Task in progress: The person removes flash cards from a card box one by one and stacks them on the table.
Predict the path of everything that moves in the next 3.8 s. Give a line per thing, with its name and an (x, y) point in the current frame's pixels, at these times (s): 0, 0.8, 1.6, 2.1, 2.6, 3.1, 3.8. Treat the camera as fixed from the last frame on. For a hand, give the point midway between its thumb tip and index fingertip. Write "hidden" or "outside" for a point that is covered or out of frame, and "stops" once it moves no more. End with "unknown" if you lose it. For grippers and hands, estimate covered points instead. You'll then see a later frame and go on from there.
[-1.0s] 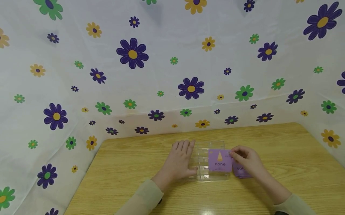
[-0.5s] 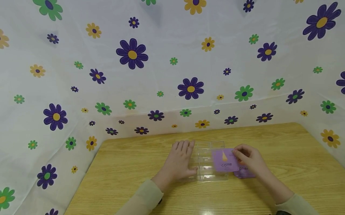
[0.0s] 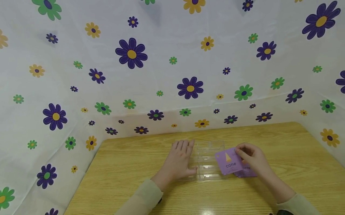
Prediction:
purple cone flash card: (229, 161) (235, 159) (240, 157) (242, 159) (244, 160) (245, 162) (245, 164)
right hand: (226, 147) (233, 146) (237, 145) (238, 147) (239, 149) (241, 150) (242, 151)

